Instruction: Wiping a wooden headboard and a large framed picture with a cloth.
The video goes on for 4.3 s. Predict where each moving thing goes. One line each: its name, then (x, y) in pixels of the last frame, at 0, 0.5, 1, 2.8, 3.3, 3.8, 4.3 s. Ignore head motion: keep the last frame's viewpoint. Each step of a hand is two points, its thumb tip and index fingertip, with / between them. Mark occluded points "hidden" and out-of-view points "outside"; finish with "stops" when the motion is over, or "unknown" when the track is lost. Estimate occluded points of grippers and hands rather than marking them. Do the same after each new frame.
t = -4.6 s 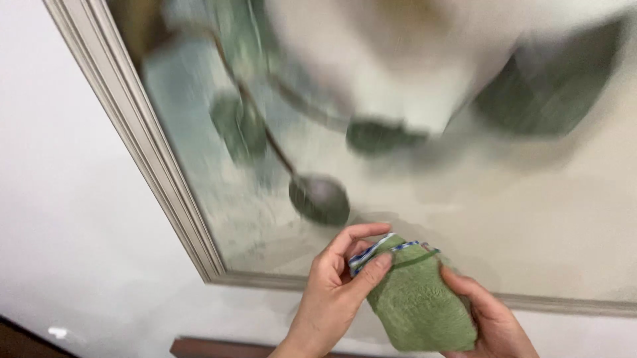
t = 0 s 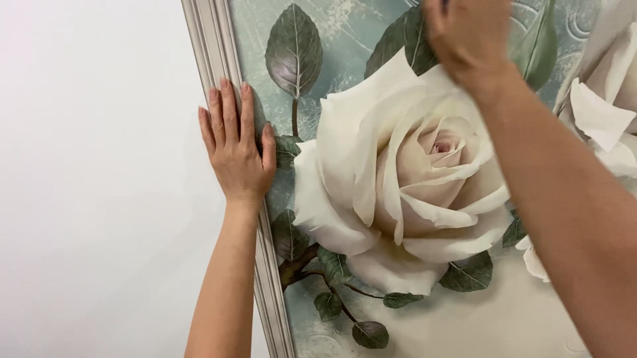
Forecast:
green cloth with blue checked edge: hidden hidden hidden (499, 20) (274, 31) (242, 50) (208, 70)
left hand: (264, 126)/(243, 85) (259, 126)/(238, 88) (254, 128)/(229, 91) (227, 154)/(197, 120) (211, 138)/(174, 102) (208, 139)/(172, 102) (195, 144)/(169, 101)

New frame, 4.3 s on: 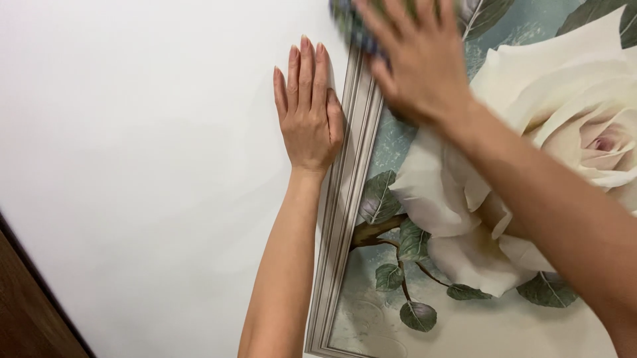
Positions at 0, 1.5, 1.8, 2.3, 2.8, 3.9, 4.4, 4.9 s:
green cloth with blue checked edge: (368, 20) (375, 8) (362, 162) (377, 79) hidden (406, 103) (438, 79) (395, 221)
left hand: (326, 93)/(319, 46) (310, 89)/(311, 47) (309, 90)/(311, 50) (311, 92)/(311, 54) (311, 91)/(309, 56) (316, 96)/(313, 62) (312, 95)/(311, 60) (309, 97)/(308, 62)
right hand: (372, 54)/(367, 1) (381, 45)/(378, 4) (358, 200)/(335, 164) (381, 141)/(350, 93) unknown

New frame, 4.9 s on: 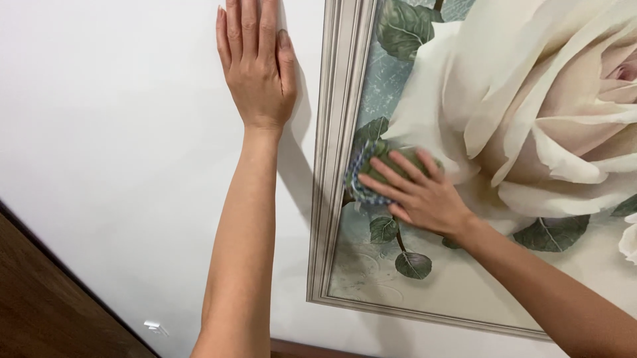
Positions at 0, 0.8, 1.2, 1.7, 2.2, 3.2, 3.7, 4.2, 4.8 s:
green cloth with blue checked edge: (386, 172) outside outside (448, 173) outside (493, 139) (531, 105) outside (520, 177)
left hand: (277, 37)/outside (276, 33)/outside (274, 33)/outside (275, 34)/outside (279, 36)/outside (454, 25)/outside (458, 26)/outside (454, 24)/outside (447, 23)/outside
right hand: (381, 208)/(362, 179) (509, 2)/outside (477, 36)/outside (440, 204)/(424, 178) (576, 20)/outside (472, 173)/(476, 135) (503, 146)/(514, 100) (598, 17)/outside (499, 208)/(506, 176)

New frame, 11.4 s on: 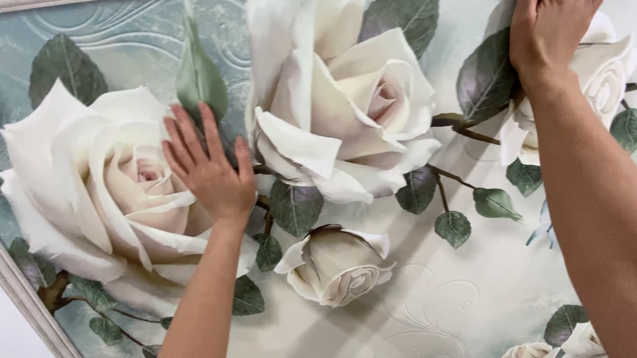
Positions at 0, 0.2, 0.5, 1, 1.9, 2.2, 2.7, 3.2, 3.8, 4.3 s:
green cloth with blue checked edge: hidden (504, 6) (409, 20) (245, 44) hidden hidden (514, 57) (284, 80) (251, 82) (304, 74)
left hand: (239, 139)/(201, 106) (238, 141)/(199, 106) (237, 143)/(199, 108) (233, 143)/(197, 110) (223, 148)/(193, 115) (223, 147)/(194, 114) (224, 147)/(192, 115) (217, 147)/(184, 113) (269, 127)/(244, 84) (347, 97)/(316, 49)

